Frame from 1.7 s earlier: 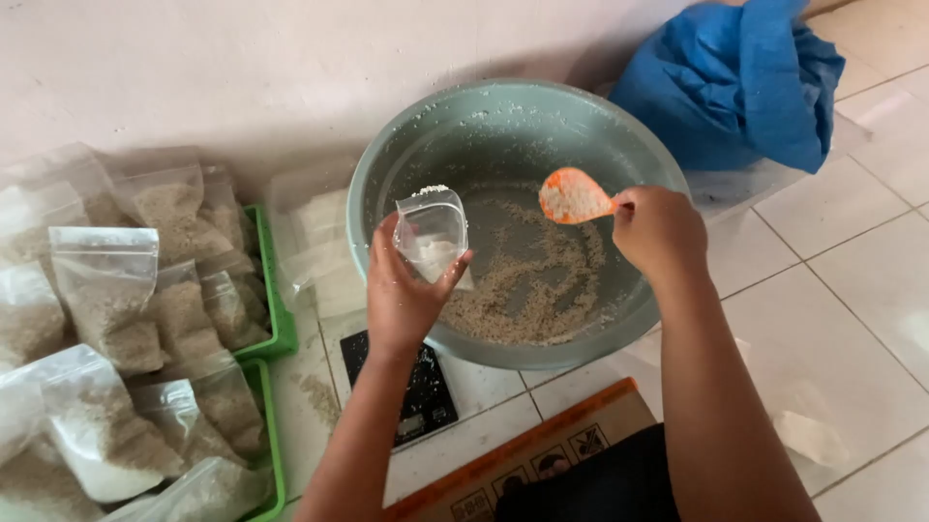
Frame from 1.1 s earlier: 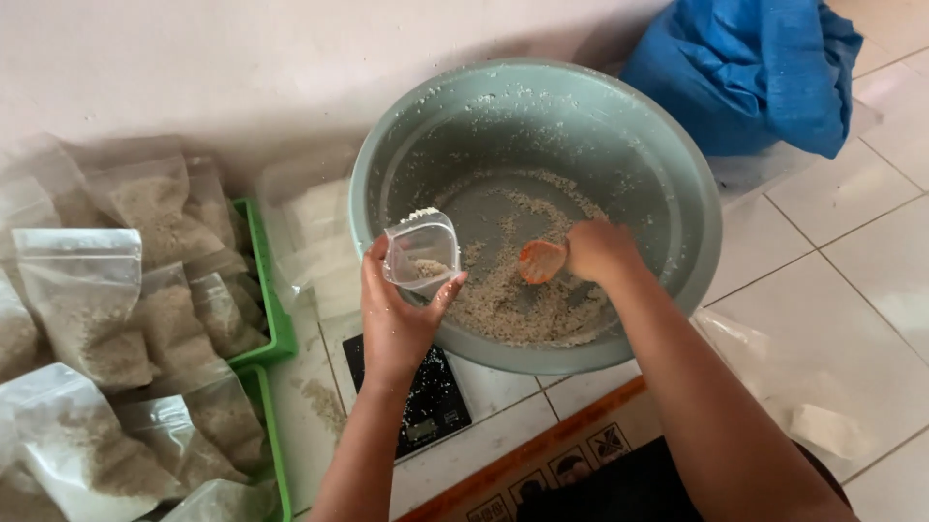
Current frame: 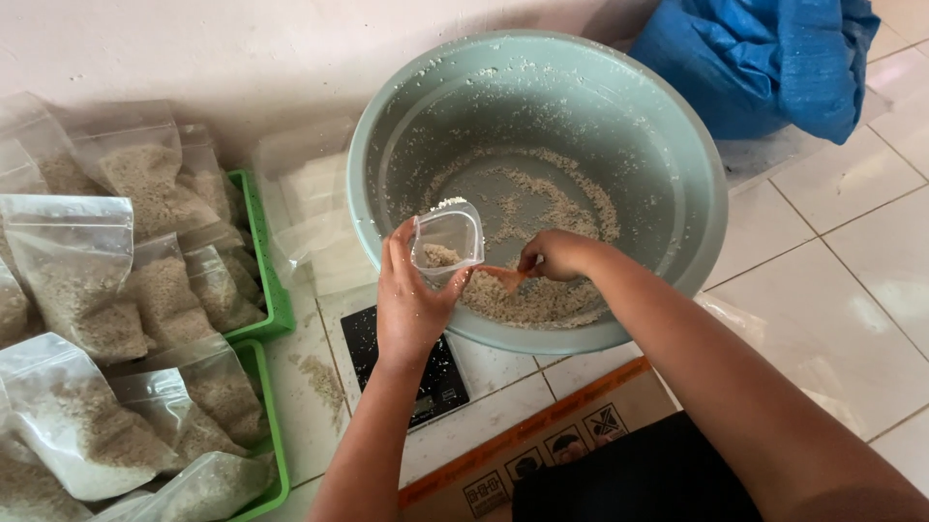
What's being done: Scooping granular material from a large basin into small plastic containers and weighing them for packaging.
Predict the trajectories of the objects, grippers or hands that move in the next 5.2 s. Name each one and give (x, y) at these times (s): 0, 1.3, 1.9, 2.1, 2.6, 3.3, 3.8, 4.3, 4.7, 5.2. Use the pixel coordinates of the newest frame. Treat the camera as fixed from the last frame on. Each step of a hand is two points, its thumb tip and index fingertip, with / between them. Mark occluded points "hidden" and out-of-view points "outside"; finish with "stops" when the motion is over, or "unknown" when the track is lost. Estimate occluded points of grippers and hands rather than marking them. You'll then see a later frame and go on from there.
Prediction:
orange plastic spoon: (504, 276) (565, 151) (522, 187) (499, 206) (536, 147) (555, 175) (541, 188) (541, 174) (569, 157) (600, 193)
small clear zip bag of grains: (447, 244) (457, 242) (485, 236) (485, 238) (484, 229) stops
left hand: (473, 268)/(415, 221) (488, 273)/(418, 212) (515, 258)/(447, 209) stops
right hand: (529, 272)/(525, 273) (638, 158)/(621, 146) (581, 186)/(572, 196) (554, 215)/(548, 223) (598, 160)/(583, 155) (618, 165)/(598, 167) (597, 178)/(589, 179) (600, 168)/(586, 169) (626, 156)/(618, 154) (645, 184)/(639, 195)

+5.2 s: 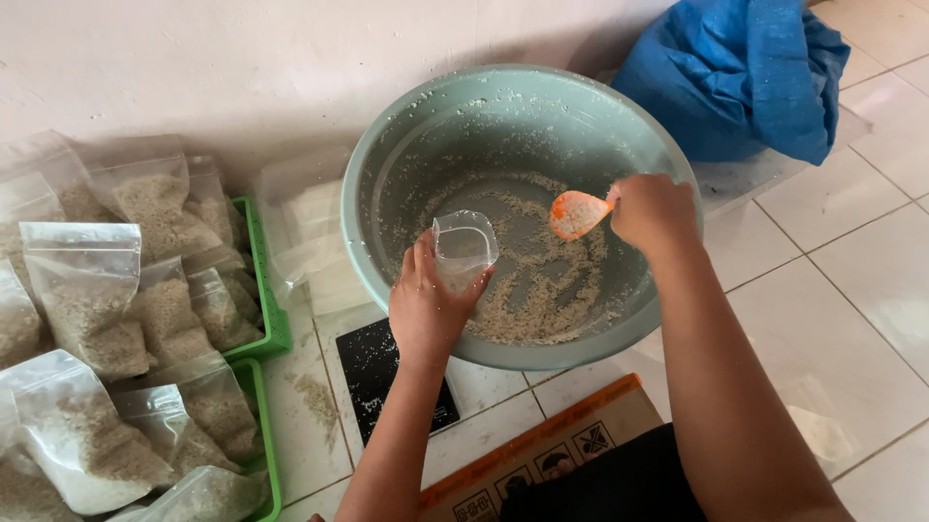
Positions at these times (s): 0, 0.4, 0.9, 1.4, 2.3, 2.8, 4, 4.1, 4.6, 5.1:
orange plastic spoon: (581, 213) (584, 239) (566, 286) (496, 298) (494, 266) (483, 280) (545, 213) (539, 214) (508, 214) (532, 188)
small clear zip bag of grains: (464, 248) (463, 247) (463, 247) (425, 238) (423, 238) (424, 237) (498, 262) (497, 262) (489, 256) (489, 252)
left hand: (493, 272)/(432, 233) (492, 272)/(431, 234) (493, 272)/(431, 234) (464, 252)/(391, 228) (465, 249)/(394, 231) (460, 249)/(393, 228) (525, 277)/(465, 234) (523, 277)/(462, 234) (516, 273)/(451, 232) (517, 272)/(455, 231)
right hand: (622, 205)/(617, 215) (606, 225)/(624, 228) (596, 261)/(600, 263) (526, 288)/(525, 293) (525, 264)/(519, 262) (504, 272)/(499, 279) (615, 220)/(601, 215) (608, 224)/(593, 221) (579, 231)/(562, 223) (599, 213)/(585, 202)

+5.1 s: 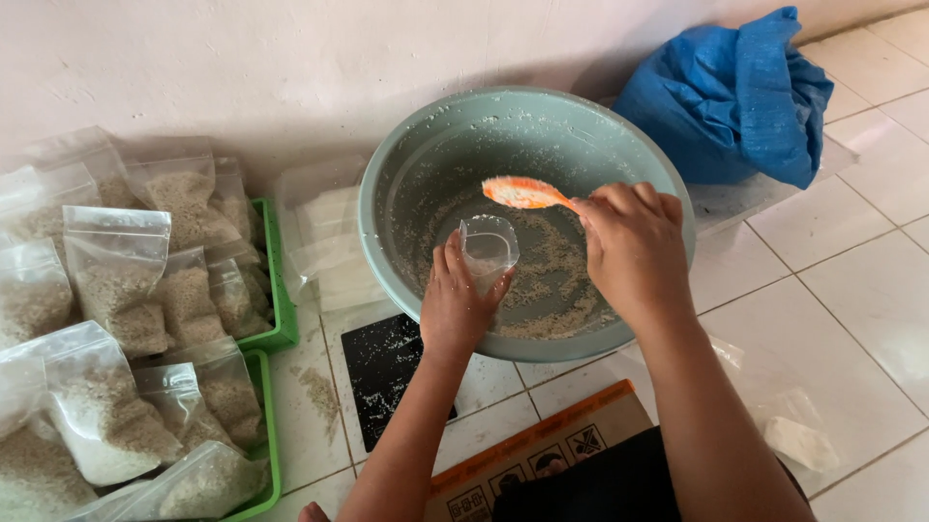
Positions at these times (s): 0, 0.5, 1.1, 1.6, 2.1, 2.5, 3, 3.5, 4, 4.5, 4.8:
orange plastic spoon: (528, 193) (553, 203) (609, 225) (584, 243) (542, 276) (493, 254) (461, 225) (484, 297) (508, 296) (539, 283) (585, 231)
small clear zip bag of grains: (488, 254) (491, 255) (462, 248) (424, 237) (422, 236) stops
left hand: (513, 273)/(457, 233) (513, 274)/(461, 234) (489, 256)/(433, 222) (451, 251)/(398, 222) (451, 251)/(396, 226) (449, 253)/(395, 226) (441, 247)/(390, 222) stops
right hand: (587, 217)/(575, 207) (612, 219)/(599, 214) (661, 230)/(655, 231) (638, 239)/(631, 247) (579, 259)/(573, 268) (530, 249)/(527, 253) (491, 223)/(490, 226) (508, 274)/(509, 278) (543, 274)/(537, 272) (576, 264)/(563, 263) (625, 219)/(617, 216)

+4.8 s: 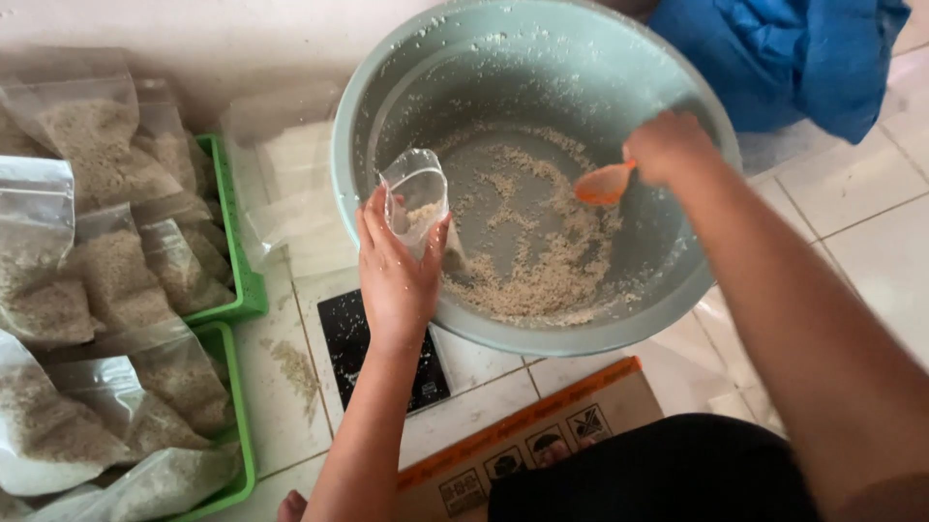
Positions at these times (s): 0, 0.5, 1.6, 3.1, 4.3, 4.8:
orange plastic spoon: (605, 184) (526, 270) (589, 147) (603, 115) (584, 126) (602, 256)
small clear zip bag of grains: (417, 202) (416, 203) (495, 226) (478, 221) (446, 210) (440, 209)
left hand: (446, 218)/(385, 188) (450, 220)/(385, 190) (523, 251)/(454, 195) (502, 242)/(432, 188) (477, 228)/(397, 179) (474, 226)/(396, 177)
right hand: (655, 172)/(644, 167) (552, 262)/(547, 261) (680, 169)/(673, 156) (694, 152)/(685, 132) (607, 136)/(611, 125) (612, 220)/(610, 220)

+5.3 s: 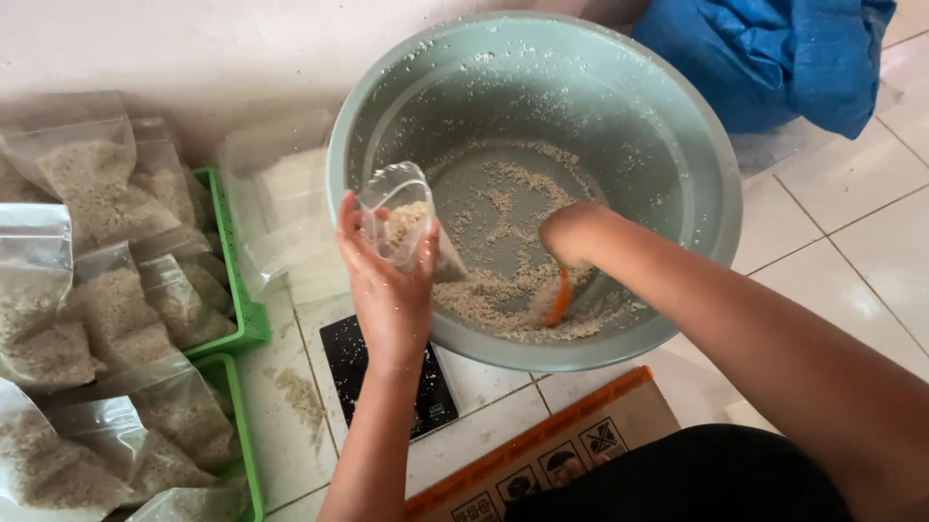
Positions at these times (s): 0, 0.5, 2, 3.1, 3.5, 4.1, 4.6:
orange plastic spoon: (557, 297) (511, 288) (535, 177) (552, 274) (551, 304) stops
small clear zip bag of grains: (402, 220) (401, 220) (478, 240) (306, 429) (317, 398) (371, 373) (372, 399)
left hand: (434, 227)/(344, 195) (435, 228)/(343, 194) (506, 256)/(422, 202) (331, 378)/(166, 360) (334, 370)/(250, 344) (401, 368)/(336, 332) (340, 402)/(336, 368)
right hand: (576, 254)/(576, 254) (542, 254)/(528, 260) (629, 207)/(612, 208) (596, 257)/(582, 234) (492, 318)/(480, 288) (392, 373)/(396, 372) (420, 357)/(419, 370)

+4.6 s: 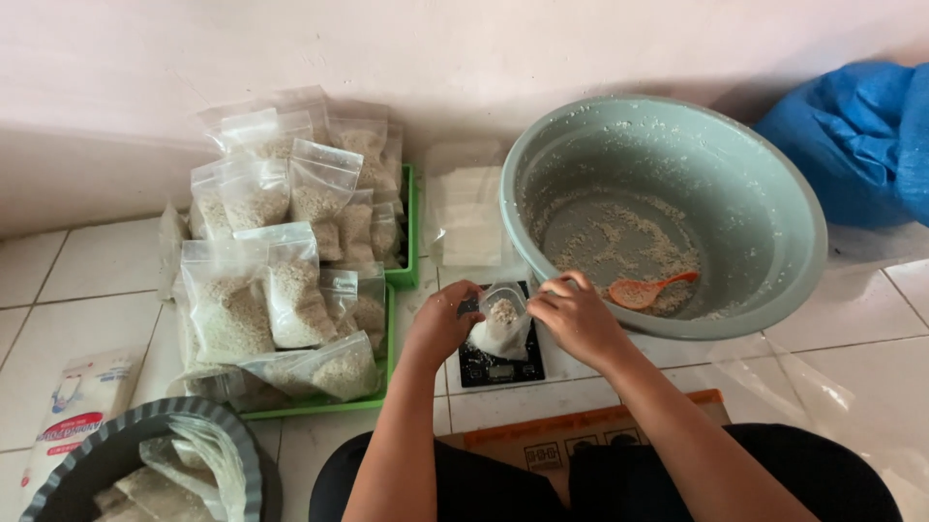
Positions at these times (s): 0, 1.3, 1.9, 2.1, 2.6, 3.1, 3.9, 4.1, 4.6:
small clear zip bag of grains: (499, 325) (511, 336) (514, 337) (519, 336) (521, 334) (522, 340) (513, 342) (505, 345) (478, 321)
left hand: (479, 319)/(482, 296) (491, 325)/(489, 325) (493, 321)/(493, 320) (507, 323)/(506, 318) (509, 317)/(506, 316) (509, 321)/(512, 320) (508, 330)/(489, 297) (527, 372)/(455, 342) (526, 347)/(436, 322)
right hand: (538, 307)/(535, 315) (538, 329)/(540, 306) (537, 318)/(545, 318) (537, 317)/(547, 319) (533, 318)/(541, 318) (539, 322)/(547, 312) (530, 318)/(534, 332) (538, 326)/(532, 325) (520, 305)/(523, 309)

